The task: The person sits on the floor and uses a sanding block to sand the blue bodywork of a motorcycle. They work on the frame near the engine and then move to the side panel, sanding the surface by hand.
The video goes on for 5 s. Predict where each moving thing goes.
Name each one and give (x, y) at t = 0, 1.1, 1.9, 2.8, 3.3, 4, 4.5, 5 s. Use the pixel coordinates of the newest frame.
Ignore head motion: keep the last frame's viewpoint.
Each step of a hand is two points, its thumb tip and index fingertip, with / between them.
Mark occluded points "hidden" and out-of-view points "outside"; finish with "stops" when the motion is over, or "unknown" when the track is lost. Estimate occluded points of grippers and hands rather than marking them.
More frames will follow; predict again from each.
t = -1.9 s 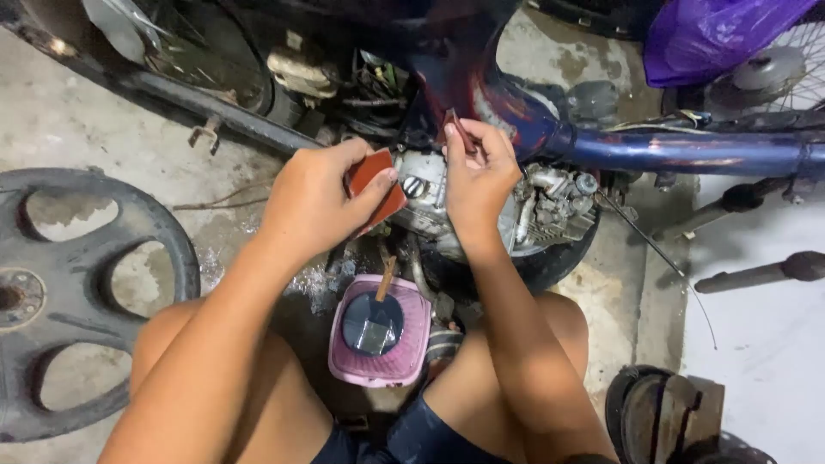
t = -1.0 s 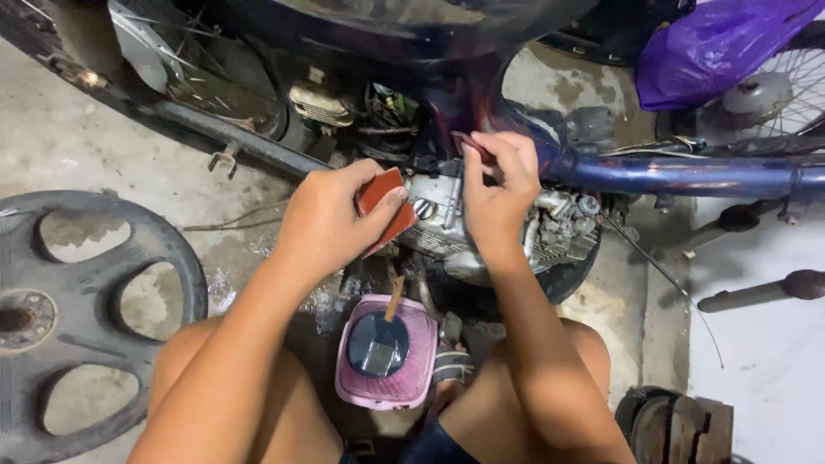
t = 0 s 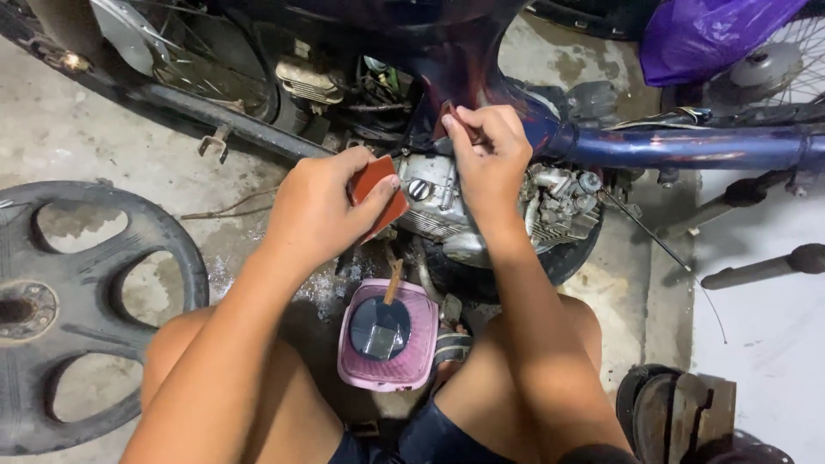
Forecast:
large red-brown sandpaper sheet: (379, 195) (375, 190) (374, 186) (364, 184) (363, 192) (368, 195) (364, 194) (358, 191)
small folded sandpaper piece: (459, 124) (443, 145) (458, 127) (455, 129) (456, 124) (458, 134) (460, 122) (456, 125)
left hand: (386, 187)/(378, 179) (382, 181)/(375, 178) (381, 178)/(373, 173) (373, 176)/(361, 171) (372, 175)/(359, 173) (374, 184)/(365, 180) (373, 182)/(362, 179) (369, 182)/(355, 179)
right hand: (453, 114)/(461, 109) (421, 148)/(451, 141) (445, 138)/(448, 139) (433, 138)/(442, 149) (432, 131)/(443, 142) (437, 142)/(446, 150) (439, 130)/(447, 139) (435, 133)/(445, 143)

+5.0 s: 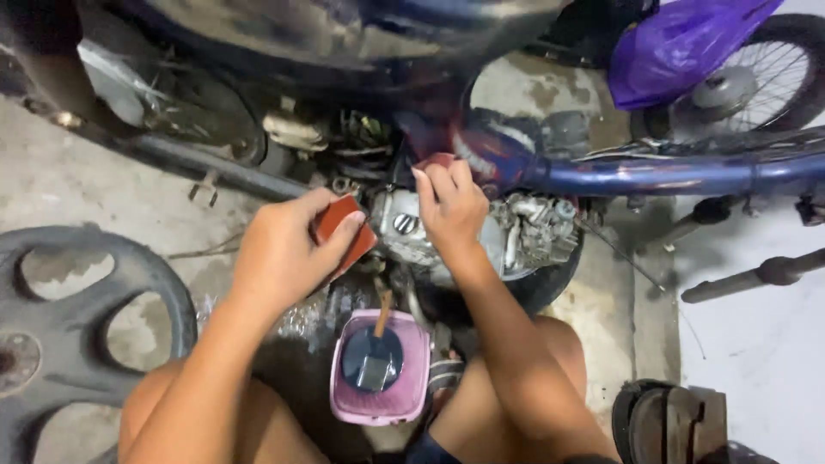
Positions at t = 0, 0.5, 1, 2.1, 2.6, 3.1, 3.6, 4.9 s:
large red-brown sandpaper sheet: (344, 232) (360, 225) (347, 227) (347, 246) (347, 268) (278, 277) (279, 283) hidden
small folded sandpaper piece: (436, 162) (438, 167) (436, 171) (478, 210) (427, 170) (433, 167) (410, 150) hidden
left hand: (354, 223)/(341, 220) (369, 215)/(357, 209) (357, 215)/(342, 212) (342, 219)/(339, 222) (339, 235)/(339, 229) (272, 246)/(274, 240) (286, 248)/(287, 238) (342, 355)/(344, 356)
right hand: (416, 171)/(426, 179) (413, 175)/(422, 180) (418, 180)/(427, 188) (492, 200)/(479, 199) (419, 183)/(421, 165) (425, 191)/(416, 174) (413, 162)/(405, 144) (368, 348)/(367, 343)

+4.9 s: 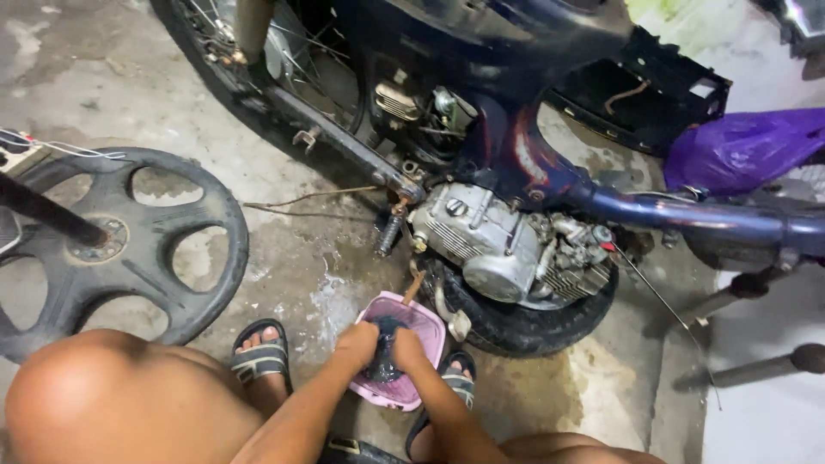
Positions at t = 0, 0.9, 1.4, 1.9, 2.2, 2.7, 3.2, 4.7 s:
small folded sandpaper piece: hidden hidden (541, 137) (524, 24) (511, 12) outside outside outside
left hand: (366, 339)/(367, 342) (417, 344)/(401, 336) (409, 87)/(410, 54) (412, 28)/outside (400, 20)/outside (379, 9)/outside (387, 12)/outside (359, 1)/outside
right hand: (390, 343)/(390, 339) (398, 363)/(402, 366) (544, 158)/(532, 147) (519, 72)/(501, 42) (489, 23)/outside (491, 43)/outside outside outside

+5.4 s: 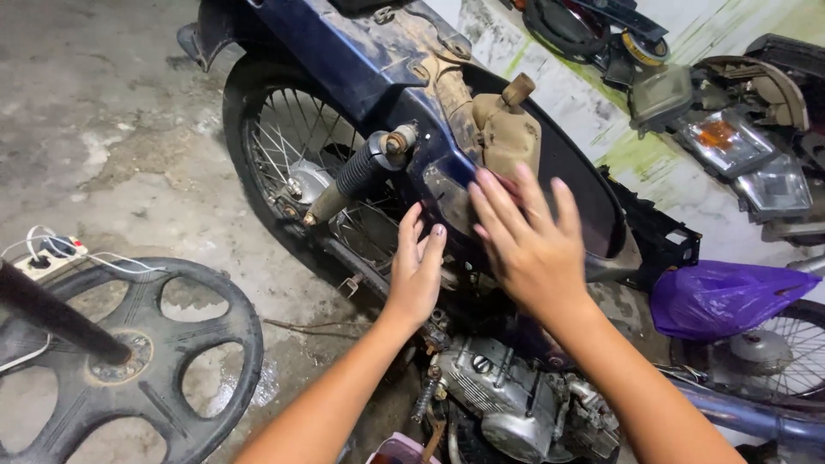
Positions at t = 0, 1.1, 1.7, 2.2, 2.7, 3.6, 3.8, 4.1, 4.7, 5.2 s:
small folded sandpaper piece: (507, 188) (533, 213) hidden hidden (487, 160) (485, 167) (534, 206) (499, 171) (537, 207) (549, 220)
left hand: (437, 230)/(417, 208) (447, 228)/(411, 205) (459, 248)/(416, 202) (453, 250)/(418, 204) (457, 247)/(420, 205) (459, 253)/(423, 209) (461, 253)/(424, 206) (457, 249)/(421, 207) (457, 252)/(422, 208) (466, 261)/(423, 210)
right hand: (478, 226)/(472, 187) (504, 252)/(500, 214) (470, 217)/(468, 177) (463, 214)/(459, 176) (457, 200)/(452, 164) (459, 206)/(453, 168) (511, 249)/(504, 212) (470, 207)/(464, 169) (513, 249)/(507, 211) (519, 259)/(515, 222)

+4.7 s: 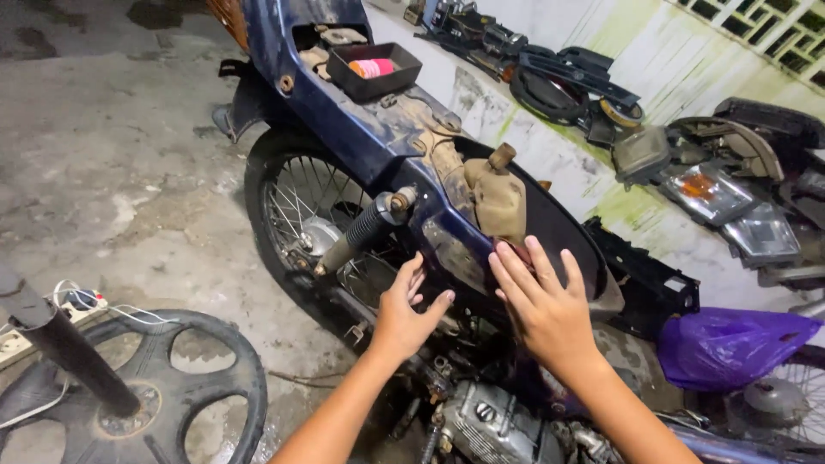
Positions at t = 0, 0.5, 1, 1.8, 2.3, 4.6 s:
small folded sandpaper piece: (517, 253) (528, 264) (523, 267) (471, 221) (480, 254) hidden
left hand: (451, 295)/(418, 256) (458, 303)/(420, 258) (452, 298)/(419, 255) (452, 299)/(424, 256) (448, 298)/(421, 256) (445, 312)/(443, 295)
right hand: (499, 290)/(491, 256) (505, 299)/(499, 266) (504, 302)/(496, 270) (456, 258)/(447, 226) (466, 287)/(455, 256) outside

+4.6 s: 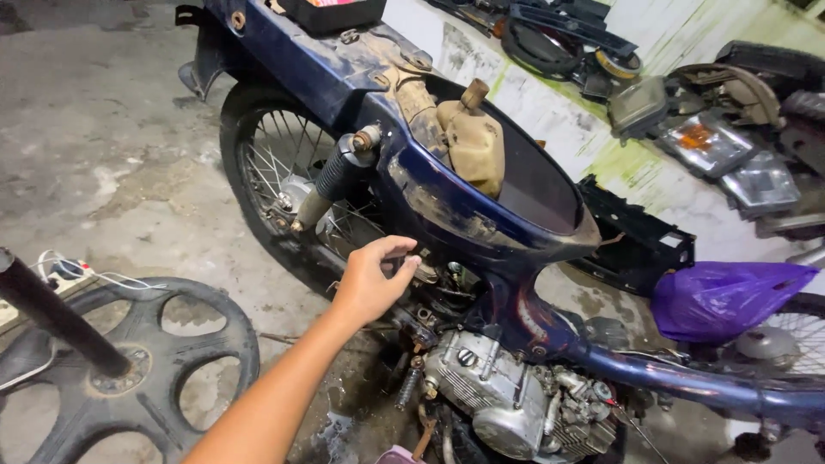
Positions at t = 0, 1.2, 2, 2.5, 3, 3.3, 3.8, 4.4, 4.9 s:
small folded sandpaper piece: hidden (532, 231) (555, 250) (539, 246) (533, 246) (493, 212) (510, 227) (466, 180) (431, 148)
left hand: (414, 260)/(414, 245) (403, 229)/(401, 223) (398, 227)/(399, 220) (397, 227)/(398, 221) (399, 229)/(399, 221) (402, 230)/(399, 222) (399, 230)/(396, 222) (399, 231)/(396, 221) (394, 226)/(390, 216)
right hand: outside (524, 228)/(521, 239) (564, 254)/(559, 236) (547, 260)/(537, 228) (532, 250)/(526, 229) (489, 214)/(480, 202) (508, 230)/(494, 220) (454, 189)/(456, 178) (418, 157)/(424, 144)

